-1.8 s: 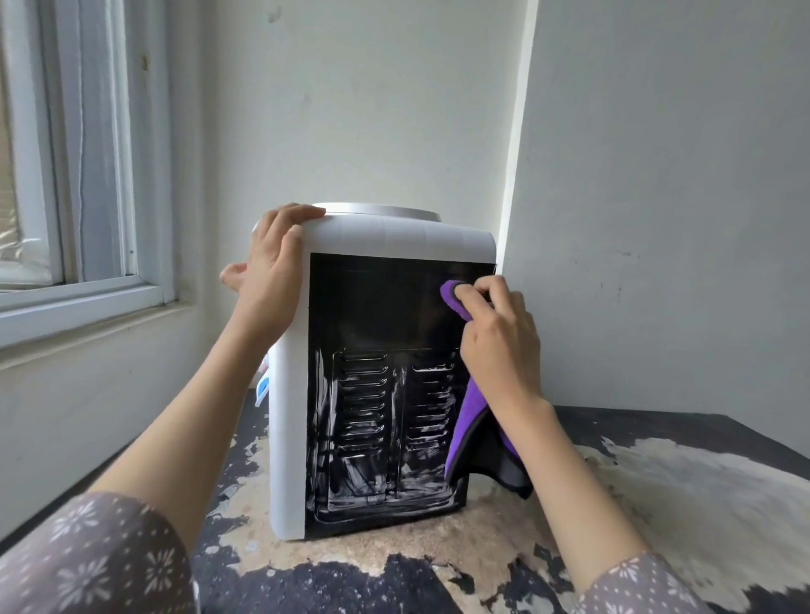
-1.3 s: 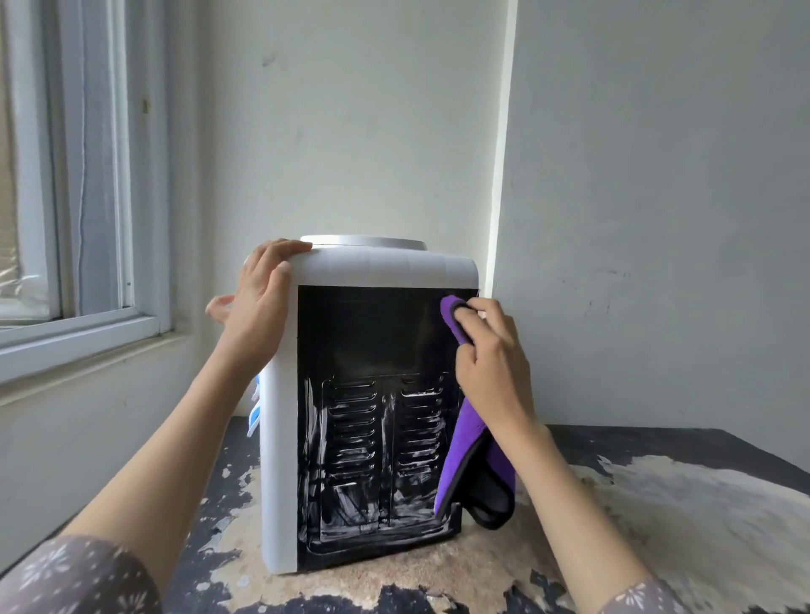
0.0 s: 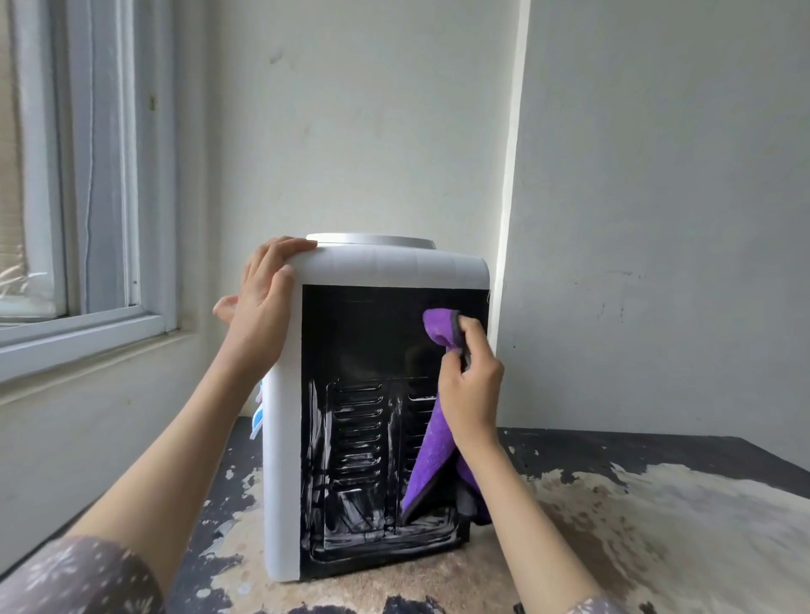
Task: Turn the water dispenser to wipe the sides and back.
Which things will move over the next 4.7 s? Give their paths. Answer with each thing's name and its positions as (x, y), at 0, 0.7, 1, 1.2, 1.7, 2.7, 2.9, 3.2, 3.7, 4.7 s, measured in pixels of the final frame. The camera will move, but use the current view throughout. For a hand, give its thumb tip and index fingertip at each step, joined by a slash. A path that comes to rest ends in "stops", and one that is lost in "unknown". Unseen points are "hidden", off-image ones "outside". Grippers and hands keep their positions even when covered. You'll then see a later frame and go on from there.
purple and grey cleaning cloth: (438, 430) (475, 440) (506, 424) (497, 480) (495, 483) (493, 553) (480, 489) (479, 537) (484, 532) (433, 513)
left hand: (278, 273)/(317, 246) (277, 272)/(316, 249) (279, 269)/(317, 247) (277, 267)/(316, 245) (278, 321)/(289, 286) (310, 516)/(307, 461) (310, 512)/(307, 458) (307, 513)/(304, 458) (305, 515)/(307, 461) (304, 515)/(309, 463)
right hand: (463, 352)/(453, 325) (512, 361)/(496, 335) (497, 337)/(482, 317) (493, 397)/(476, 383) (505, 414)/(480, 390) (501, 472)/(481, 451) (496, 412)/(485, 381) (484, 501)/(470, 486) (496, 476)/(472, 466) (435, 430)/(404, 407)

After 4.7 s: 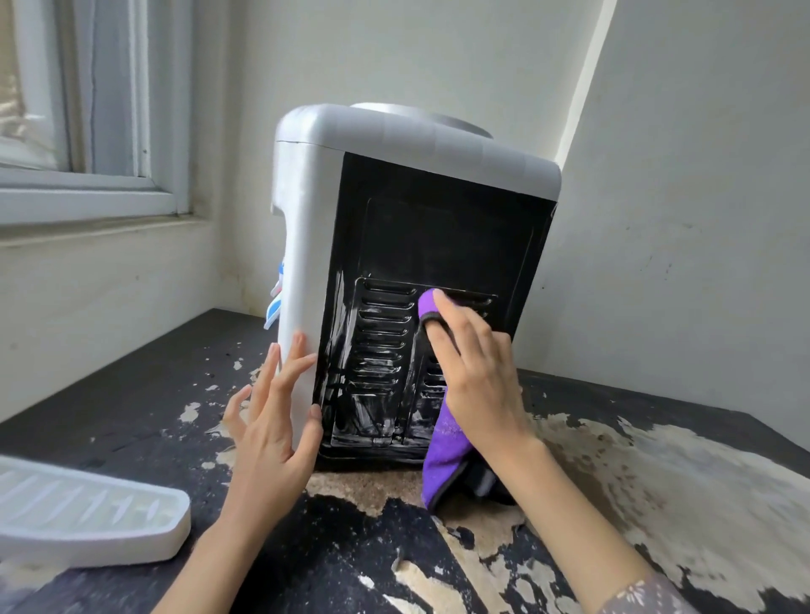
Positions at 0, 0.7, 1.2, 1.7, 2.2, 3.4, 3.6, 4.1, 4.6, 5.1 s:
purple and grey cleaning cloth: (448, 428) (456, 438) (494, 487) (437, 377) (422, 362) (409, 362) (396, 333) (408, 340) (368, 353) (473, 378)
left hand: (316, 409)/(325, 359) (309, 414)/(321, 364) (306, 418)/(319, 366) (311, 410)/(320, 363) (307, 404)/(310, 359) (446, 362)/(428, 298) (423, 300)/(414, 290) (406, 276)/(407, 303) (402, 280)/(371, 316) (439, 290)/(437, 307)
right hand: (462, 348)/(432, 320) (468, 360)/(437, 317) (435, 461)/(406, 424) (387, 358)/(413, 300) (333, 333)/(342, 283) (459, 236)/(457, 197) (492, 250)/(485, 225) (512, 299)/(535, 349) (417, 315)/(429, 333) (479, 282)/(501, 331)

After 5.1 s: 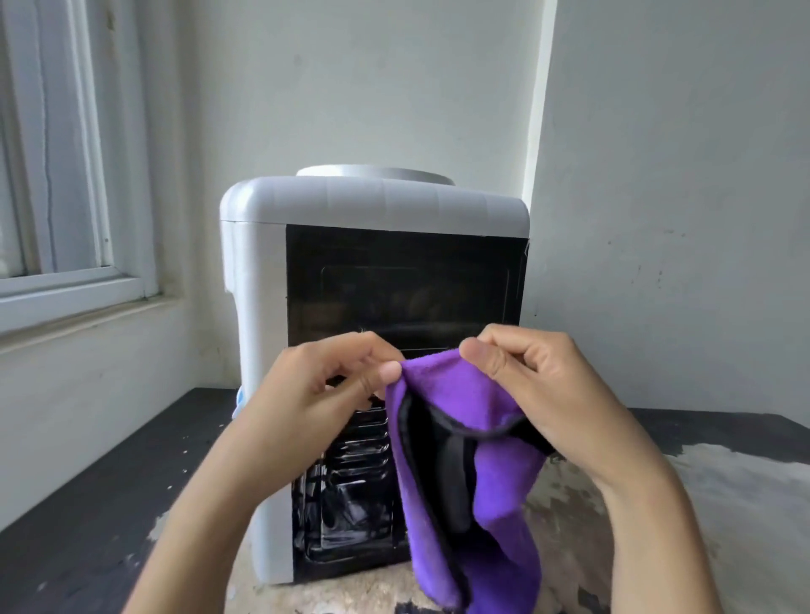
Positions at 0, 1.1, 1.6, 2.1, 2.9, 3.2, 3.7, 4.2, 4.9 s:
purple and grey cleaning cloth: (466, 468) (452, 454) (386, 440) (430, 469) (470, 506) (481, 507) (414, 510) (370, 450) (405, 535)
left hand: (410, 366)/(414, 381) (213, 266)/(223, 218) (168, 283)/(232, 226) (138, 286)/(221, 228) (184, 282)/(235, 235) (220, 319)/(226, 271) (242, 496)/(242, 403) (235, 491)/(228, 414) (243, 510)/(240, 423)
right hand: (454, 352)/(492, 399) (375, 368)/(370, 344) (396, 313)/(398, 270) (475, 351)/(482, 310) (518, 419)/(515, 371) (513, 407)/(506, 367) (400, 394)/(371, 351) (326, 368)/(338, 307) (349, 573)/(323, 580)

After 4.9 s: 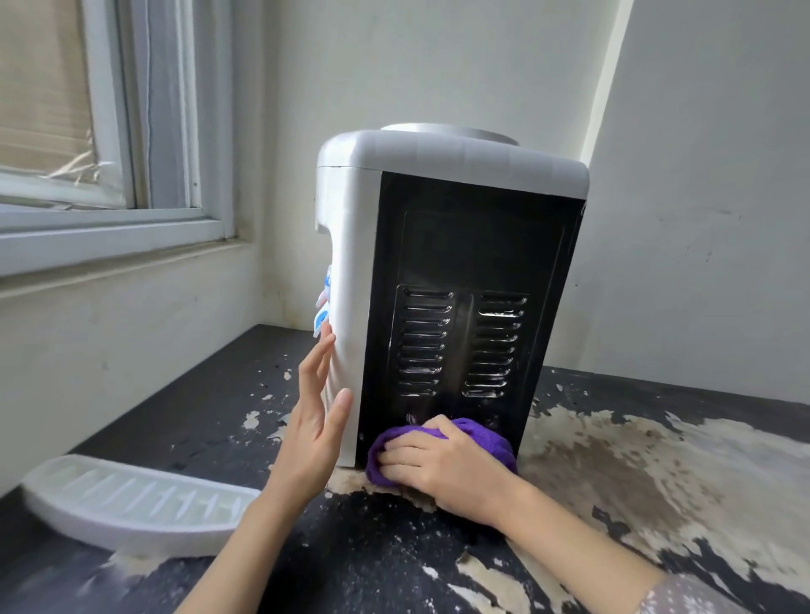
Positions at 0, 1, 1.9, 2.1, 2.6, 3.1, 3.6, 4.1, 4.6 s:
purple and grey cleaning cloth: (453, 443) (421, 477) (419, 513) (423, 514) (445, 512) (559, 511) (533, 496) (544, 486) (537, 474)
left hand: (350, 389)/(335, 334) (344, 378)/(331, 330) (344, 379)/(331, 334) (343, 378)/(332, 334) (348, 382)/(335, 335) (369, 397)/(357, 345) (385, 414)/(366, 355) stops
right hand: (408, 463)/(385, 468) (397, 395)/(403, 402) (381, 425)/(388, 435) (377, 429)/(383, 440) (385, 444)/(395, 462) (512, 437)/(524, 448) (469, 394)/(478, 398) (460, 442)/(470, 449) (442, 455)/(452, 457)

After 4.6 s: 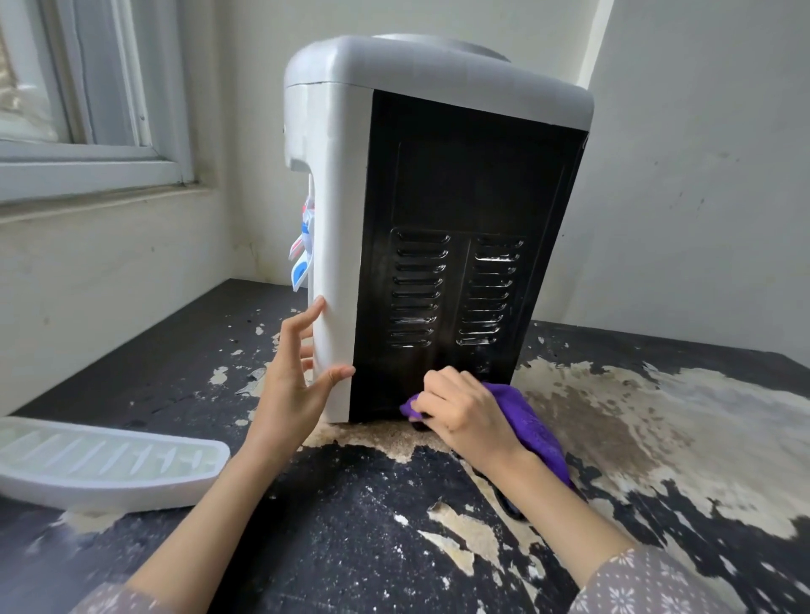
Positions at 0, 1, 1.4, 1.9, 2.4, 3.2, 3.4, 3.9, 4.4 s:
purple and grey cleaning cloth: (513, 424) (470, 404) (536, 469) (523, 448) (513, 438) (522, 445) (537, 477) (546, 456) (546, 445)
white and black water dispenser: (428, 234) (390, 224) stops
left hand: (356, 367)/(325, 307) (296, 349)/(268, 289) (302, 349)/(274, 285) (330, 373)/(273, 291) stops
right hand: (417, 408)/(426, 410) (369, 396)/(372, 414) (471, 398)/(468, 399) (440, 387)/(436, 395) (423, 386)/(419, 391) (427, 394)/(427, 405) (480, 418)/(476, 415) (461, 422)/(463, 417) (446, 408)/(445, 406)

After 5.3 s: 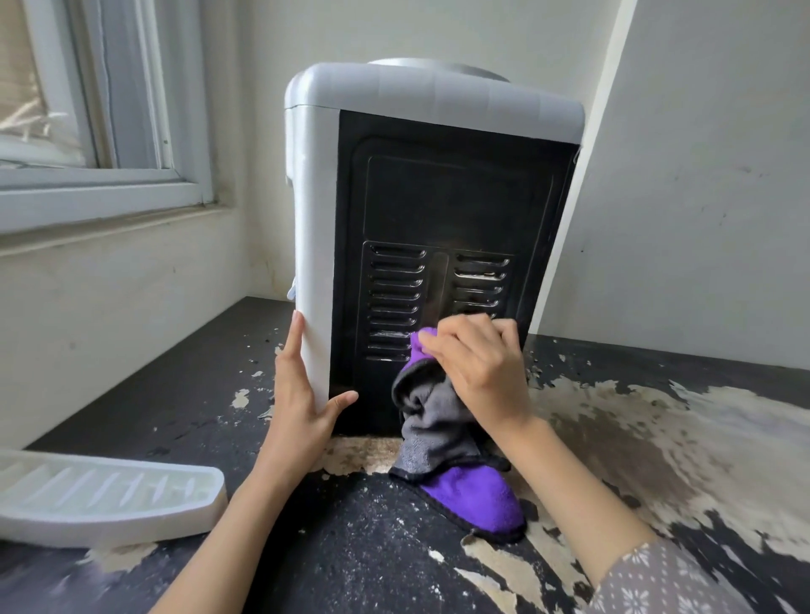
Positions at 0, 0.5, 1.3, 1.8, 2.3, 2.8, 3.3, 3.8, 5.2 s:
purple and grey cleaning cloth: (449, 443) (458, 482) (448, 344) (471, 356) (509, 394) (513, 396) (525, 395) (518, 369) (498, 395)
left hand: (354, 394)/(301, 318) (356, 369)/(329, 314) (468, 242)/(468, 247) (455, 289)/(474, 283) (431, 251)/(460, 244) (425, 259)/(447, 250) (418, 260)/(441, 247) stops
right hand: (427, 334)/(431, 344) (420, 406)/(416, 412) (479, 341)/(468, 315) (570, 249)/(536, 262) (516, 320)/(504, 272) (538, 311)/(512, 261) (539, 282)/(504, 259) (536, 272)/(531, 240) (491, 297)/(489, 285)

